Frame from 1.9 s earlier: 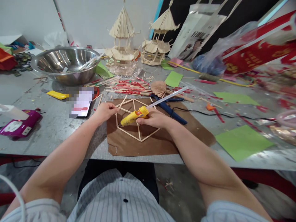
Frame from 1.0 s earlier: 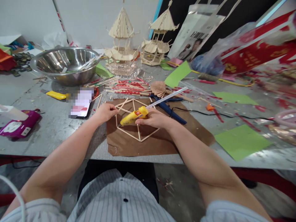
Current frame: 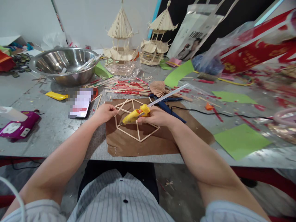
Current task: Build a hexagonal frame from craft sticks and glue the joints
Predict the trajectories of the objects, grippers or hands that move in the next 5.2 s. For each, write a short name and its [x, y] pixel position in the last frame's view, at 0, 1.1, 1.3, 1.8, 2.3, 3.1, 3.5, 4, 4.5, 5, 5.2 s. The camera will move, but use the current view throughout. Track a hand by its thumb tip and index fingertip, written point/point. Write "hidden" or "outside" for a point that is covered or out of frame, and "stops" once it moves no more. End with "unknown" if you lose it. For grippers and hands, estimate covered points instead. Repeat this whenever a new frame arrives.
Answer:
yellow hot glue gun: [138, 113] [141, 111] [141, 111] [143, 110] [144, 110] [147, 108] [149, 107] [150, 106] [152, 105] stops
right hand: [138, 121]/[137, 120] [141, 120]/[139, 117] [141, 119]/[139, 116] [142, 118]/[141, 116] [143, 117]/[143, 116] [146, 115]/[146, 114] [147, 115]/[148, 114] [149, 113]/[150, 112] [151, 112]/[152, 111] stops

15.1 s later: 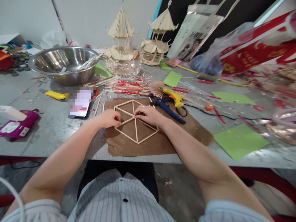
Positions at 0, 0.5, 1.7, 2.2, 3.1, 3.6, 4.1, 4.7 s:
thin wooden craft stick: [126, 121] [126, 122] [125, 122] [126, 122] [125, 122] [124, 114] [127, 110] [126, 111]
left hand: [120, 124]/[118, 125] [120, 124]/[118, 125] [120, 124]/[117, 125] [120, 124]/[117, 125] [121, 116]/[116, 119] [116, 107]/[115, 107] [104, 106]/[103, 106] [101, 110]/[100, 108]
right hand: [136, 117]/[135, 117] [136, 117]/[134, 118] [136, 117]/[134, 118] [136, 117]/[134, 118] [139, 112]/[135, 112] [141, 113]/[141, 114] [137, 117]/[140, 117] [140, 113]/[141, 113]

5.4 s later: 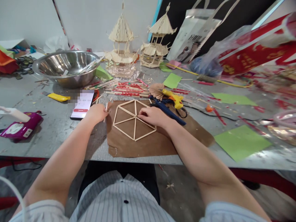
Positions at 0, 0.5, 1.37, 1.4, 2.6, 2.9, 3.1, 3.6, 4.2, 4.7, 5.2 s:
yellow hot glue gun: [174, 97] [174, 97] [174, 97] [174, 97] [174, 97] [174, 97] [174, 97] [174, 95] [178, 80] [144, 103] [132, 115]
thin wooden craft stick: [106, 111] [115, 115] [115, 116] [115, 116] [115, 116] [115, 116] [115, 115] [115, 115] [116, 115] [113, 112] [112, 111]
left hand: [109, 112]/[105, 114] [117, 113]/[112, 118] [118, 114]/[113, 118] [118, 114]/[113, 118] [118, 114]/[114, 117] [118, 114]/[114, 117] [118, 113]/[114, 116] [118, 114]/[114, 116] [118, 114]/[114, 116] [115, 109]/[112, 115] [114, 108]/[111, 113]
right hand: [139, 116]/[141, 117] [139, 118]/[140, 119] [139, 118]/[140, 119] [139, 118]/[140, 119] [139, 120]/[140, 120] [139, 119]/[140, 120] [153, 102]/[153, 103] [172, 99]/[176, 102] [169, 91]/[170, 89] [141, 114]/[140, 112] [132, 122]/[136, 124]

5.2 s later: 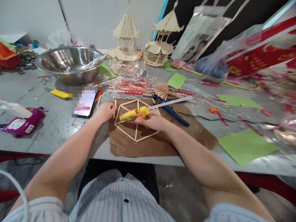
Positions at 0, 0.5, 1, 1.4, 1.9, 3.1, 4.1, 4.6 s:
yellow hot glue gun: [135, 114] [133, 116] [133, 115] [133, 114] [134, 112] [134, 107] [134, 105] [135, 104]
right hand: [135, 121]/[138, 124] [132, 123]/[133, 122] [132, 122]/[134, 123] [133, 121]/[136, 123] [132, 118]/[136, 121] [132, 113]/[134, 115] [132, 110]/[131, 108] [133, 109]/[133, 108]

